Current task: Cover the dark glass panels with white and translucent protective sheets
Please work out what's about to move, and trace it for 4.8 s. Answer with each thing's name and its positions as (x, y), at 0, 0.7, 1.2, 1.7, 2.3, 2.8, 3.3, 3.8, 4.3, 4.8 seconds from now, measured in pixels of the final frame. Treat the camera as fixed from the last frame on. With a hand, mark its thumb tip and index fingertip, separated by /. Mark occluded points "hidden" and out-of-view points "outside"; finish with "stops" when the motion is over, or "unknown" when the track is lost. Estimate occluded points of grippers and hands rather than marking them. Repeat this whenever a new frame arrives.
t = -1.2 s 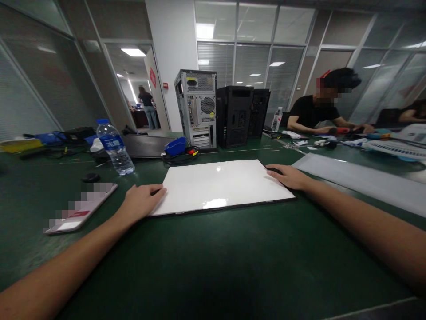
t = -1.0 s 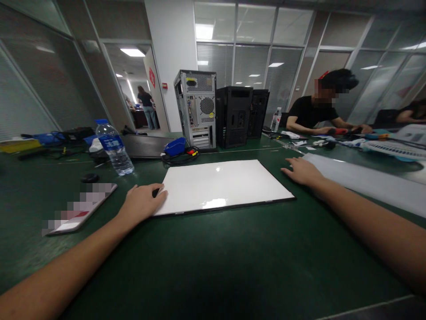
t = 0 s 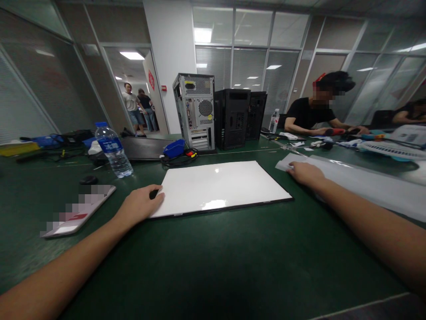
frosted translucent sheet: (343, 182) (291, 173) (269, 173) (238, 180) (224, 184) (218, 184) stops
clear glossy film sheet: hidden (367, 182) (367, 182) (367, 182) (367, 182) (367, 182) (366, 182) (355, 182) (349, 183) (319, 176)
right hand: (288, 170)/(290, 165) (266, 169)/(261, 163) (279, 166)/(281, 165) (275, 166)/(272, 167) (267, 176)/(264, 172) (265, 175)/(262, 172) (295, 168)/(311, 166) (294, 169)/(299, 168) (287, 170)/(293, 167) (269, 168)/(270, 160)

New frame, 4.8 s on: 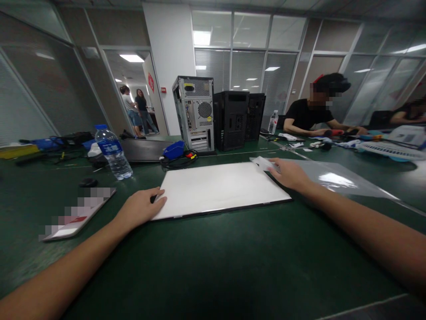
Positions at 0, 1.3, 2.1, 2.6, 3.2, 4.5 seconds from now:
clear glossy film sheet: (318, 177) (242, 189) (222, 188) (216, 189) stops
right hand: (269, 169)/(269, 161) (263, 175)/(260, 173) (258, 182)/(253, 180) (256, 187)/(246, 176) (256, 187)/(245, 176) (261, 173)/(252, 168)

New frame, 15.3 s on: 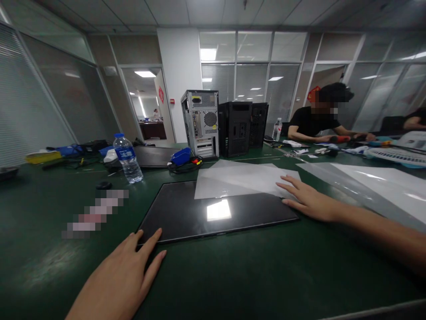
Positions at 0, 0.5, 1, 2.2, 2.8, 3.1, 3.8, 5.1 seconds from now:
frosted translucent sheet: (260, 180) (274, 175) (286, 164) (215, 207) (215, 204) (215, 204) (215, 204) hidden
glossy translucent white sheet: (236, 182) (236, 182) (236, 182) (241, 179) (256, 174) (259, 172) hidden (213, 204)
left hand: (159, 252)/(159, 231) (159, 252)/(159, 231) (159, 253)/(159, 232) (167, 254)/(167, 231) (165, 255)/(169, 231) (164, 255)/(169, 233) (162, 253)/(167, 234) (162, 253)/(159, 241)
right hand: (282, 201)/(275, 183) (284, 190)/(285, 180) (301, 171)/(302, 173) (282, 188)/(278, 178) (283, 188)/(288, 182) (290, 181)/(295, 180) unknown

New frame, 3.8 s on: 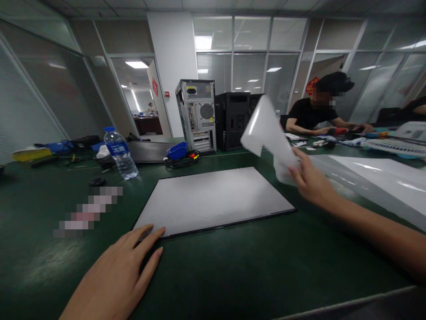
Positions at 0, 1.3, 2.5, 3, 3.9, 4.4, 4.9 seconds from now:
clear glossy film sheet: (356, 181) (356, 181) hidden hidden (233, 205) (234, 210) (220, 204)
left hand: (159, 249)/(164, 230) (159, 249)/(156, 237) (158, 247)/(161, 229) (157, 248)/(163, 230) (157, 248)/(160, 234) (161, 251)/(162, 229) (149, 242)/(142, 224)

